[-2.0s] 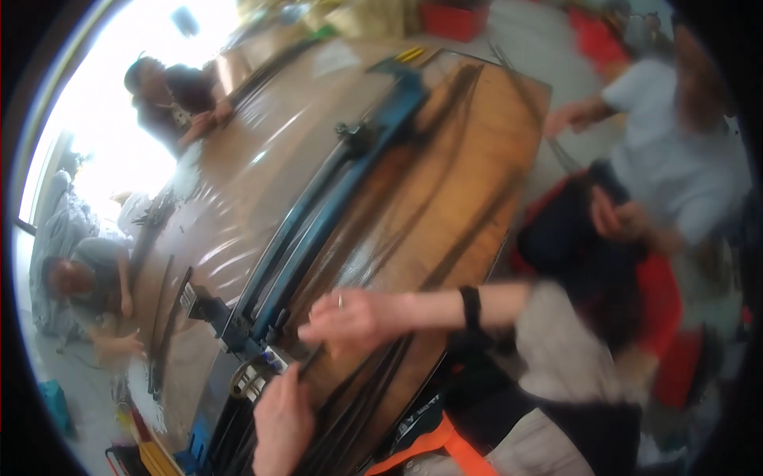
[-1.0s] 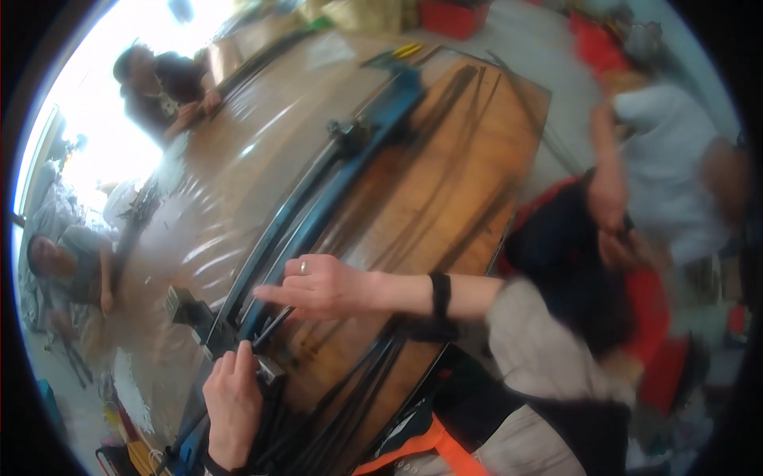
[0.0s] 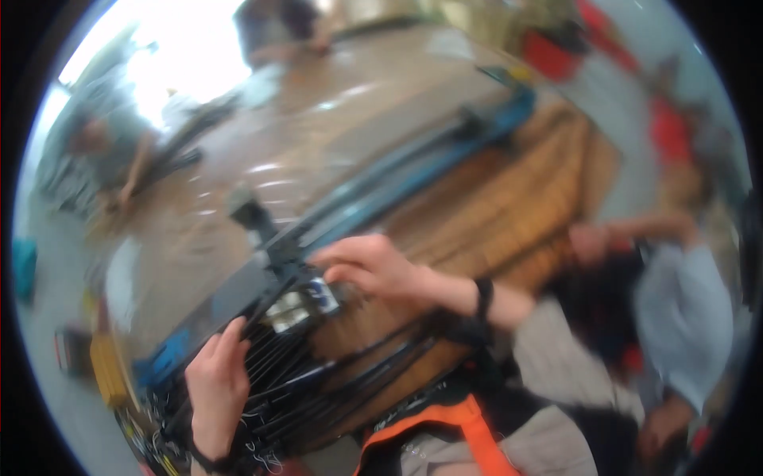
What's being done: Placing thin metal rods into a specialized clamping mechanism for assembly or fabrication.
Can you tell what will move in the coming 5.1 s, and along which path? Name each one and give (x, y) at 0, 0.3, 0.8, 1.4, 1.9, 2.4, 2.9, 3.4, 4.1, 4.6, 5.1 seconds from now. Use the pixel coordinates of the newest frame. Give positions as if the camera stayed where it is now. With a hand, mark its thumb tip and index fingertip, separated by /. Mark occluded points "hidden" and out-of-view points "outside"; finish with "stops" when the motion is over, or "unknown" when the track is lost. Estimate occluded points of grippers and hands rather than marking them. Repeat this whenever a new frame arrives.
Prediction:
black umbrella shaft tube: (227, 345) (225, 349) (213, 359) (169, 406) (184, 378) (205, 310) (204, 308) (204, 305) (208, 307) (173, 290) (176, 266)
long thin coil spring: (346, 248) (379, 252) (354, 248) (234, 234) (315, 199) (377, 174) (377, 165) (377, 172) hidden hidden hidden
left hand: (238, 345)/(237, 320) (229, 351)/(233, 331) (218, 355)/(217, 328) (163, 405)/(151, 388) (190, 348)/(185, 337) (249, 263)/(243, 269) (259, 258)/(253, 262) (255, 258)/(248, 264) (244, 270)/(246, 271) (208, 290)/(203, 278) (408, 309)/(412, 292)
right hand: (331, 271)/(323, 260) (333, 277)/(327, 261) (365, 250)/(355, 236) (242, 257)/(245, 251) (393, 151)/(391, 153) (441, 129)/(443, 127) (447, 128)/(447, 125) (441, 140)/(435, 130) (365, 260)/(349, 249) (425, 321)/(424, 314) (421, 291)/(419, 283)

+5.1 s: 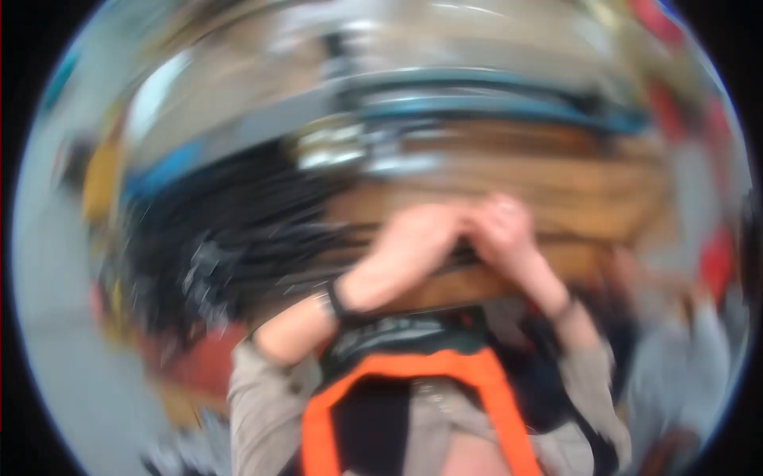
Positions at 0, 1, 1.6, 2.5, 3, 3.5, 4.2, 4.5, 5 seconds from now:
black umbrella shaft tube: (229, 81) (265, 41) stops
black umbrella shaft tube: hidden (358, 197) (278, 152) (181, 208) (144, 179) (161, 185) (238, 129) stops
long thin coil spring: hidden (545, 202) (530, 152) (358, 80) (347, 39) (313, 67) (488, 92) (480, 93) hidden
left hand: (449, 230)/(461, 217) (433, 210)/(459, 188) (316, 165)/(340, 129) (168, 202)/(177, 167) (124, 182)/(123, 152) (150, 171)/(149, 145) (315, 104)/(303, 104) (319, 102)/(305, 108) (309, 101)/(302, 107)
right hand: (469, 221)/(473, 213) (532, 182)/(538, 184) (508, 162)/(513, 139) (357, 76)/(351, 68) (314, 70)/(318, 65) (310, 88)/(315, 85) (555, 100)/(558, 100) (554, 99)/(556, 99) (482, 135)/(477, 117)

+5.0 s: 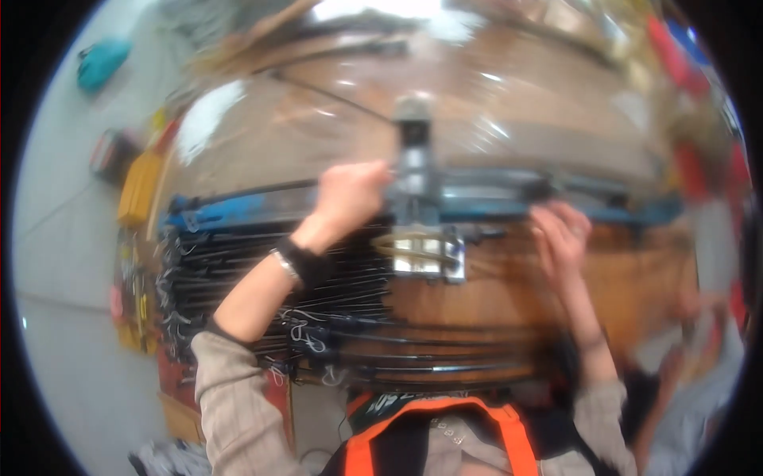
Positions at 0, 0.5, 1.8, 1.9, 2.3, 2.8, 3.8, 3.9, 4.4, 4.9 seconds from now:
black umbrella shaft tube: (298, 184) (304, 184) (283, 144) stops
black umbrella shaft tube: hidden hidden hidden hidden (598, 387) (554, 351) (186, 259) (198, 262) (221, 243) (219, 242)
long thin coil spring: hidden hidden hidden hidden (622, 312) (600, 300) (411, 139) (413, 123) (406, 138) (467, 169)
left hand: (385, 175)/(376, 179) (390, 177)/(383, 181) (469, 376)/(479, 368) (475, 370)/(482, 363) (506, 349)/(529, 330) (462, 316)/(493, 299) (188, 257)/(190, 229) (204, 262)/(206, 234) (227, 241)/(228, 214) (247, 234)/(253, 212)
right hand: (538, 229)/(536, 213) (499, 244)/(499, 232) (516, 357)/(522, 351) (543, 356)/(551, 351) (616, 303)/(614, 300) (575, 314)/(577, 290) (394, 166)/(395, 162) (388, 167)/(389, 164) (386, 165)/(385, 159) (554, 179)/(549, 178)

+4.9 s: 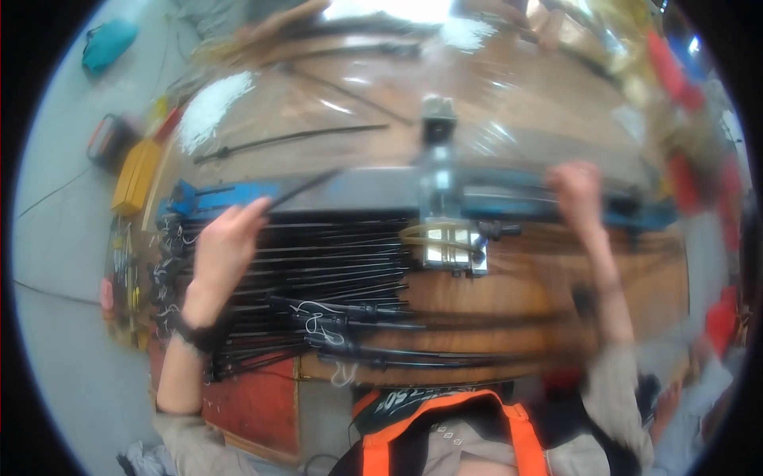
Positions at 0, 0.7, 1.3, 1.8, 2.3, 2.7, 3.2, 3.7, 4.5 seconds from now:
black umbrella shaft tube: (238, 224) (303, 173) (292, 176) (301, 178) (306, 166) (304, 142) (301, 111) (299, 82) (299, 82)
black umbrella shaft tube: hidden hidden hidden hidden hidden hidden hidden (457, 308) (319, 185)
long thin coil spring: (477, 167) (536, 177) (528, 177) hidden hidden hidden hidden hidden hidden
long thin coil spring: hidden hidden hidden hidden hidden hidden hidden (570, 293) (574, 260)
left hand: (257, 222)/(265, 199) (404, 172)/(394, 173) (400, 174)/(388, 170) (390, 169)/(384, 172) (390, 152)/(391, 150) (272, 209)/(268, 185) (443, 384)/(461, 370) (458, 311)/(476, 295) (298, 203)/(315, 169)
right hand: (559, 179)/(555, 178) (597, 189)/(599, 188) (589, 193)/(588, 183) (529, 242)/(529, 224) (523, 237)/(521, 225) (547, 362)/(544, 354) (505, 324)/(504, 315) (538, 296)/(548, 289) (573, 265)/(577, 258)

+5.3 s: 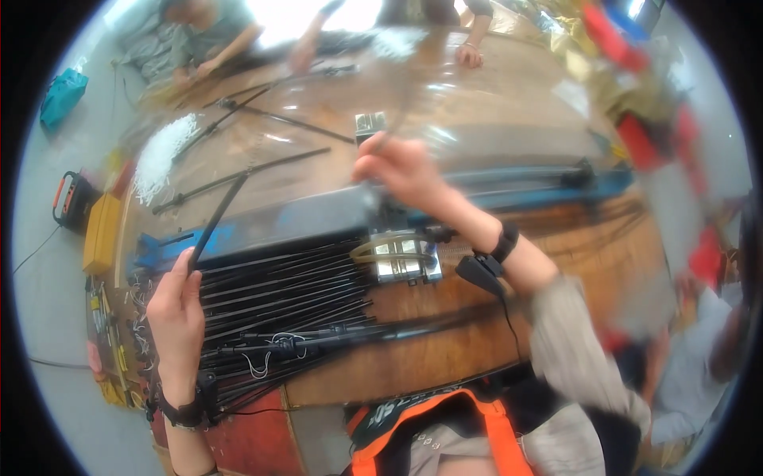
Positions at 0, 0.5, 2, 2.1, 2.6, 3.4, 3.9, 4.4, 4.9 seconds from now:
black umbrella shaft tube: (188, 271) (200, 268) (234, 222) (232, 219) (284, 202) (328, 158) (355, 134) stops
long thin coil spring: (393, 125) (374, 134) (479, 173) (478, 173) hidden hidden hidden hidden hidden
left hand: (190, 275)/(187, 248) (200, 271)/(196, 244) (345, 195)/(330, 198) (346, 195)/(331, 196) (336, 194)/(332, 198) (257, 178)/(267, 154) (436, 297)/(439, 281) (431, 301)/(434, 292) (441, 305)/(454, 287)
right hand: (357, 162)/(359, 159) (350, 158)/(354, 161) (544, 171)/(545, 170) (544, 175)/(544, 170) (488, 238)/(485, 223) (496, 312)/(499, 303) (589, 262)/(586, 265) (608, 272)/(606, 273) (590, 307)/(595, 295)

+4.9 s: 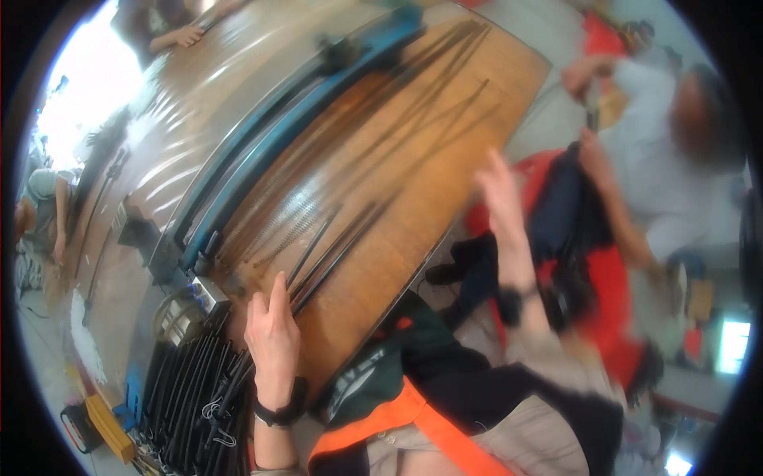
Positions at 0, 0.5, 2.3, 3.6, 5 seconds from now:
black umbrella shaft tube: (274, 309) (138, 378) (128, 345) (138, 338) (76, 347)
black umbrella shaft tube: (298, 297) (298, 297) (298, 297) (298, 297) (104, 393)
long thin coil spring: hidden (331, 118) (267, 129) hidden hidden
left hand: (282, 302)/(279, 279) (144, 399)/(129, 375) (150, 285)/(147, 286) (152, 287)/(152, 292) (104, 433)/(92, 419)
right hand: (473, 170)/(473, 152) (357, 135)/(347, 124) (327, 64)/(322, 62) (259, 241)/(240, 235) (264, 178)/(264, 176)

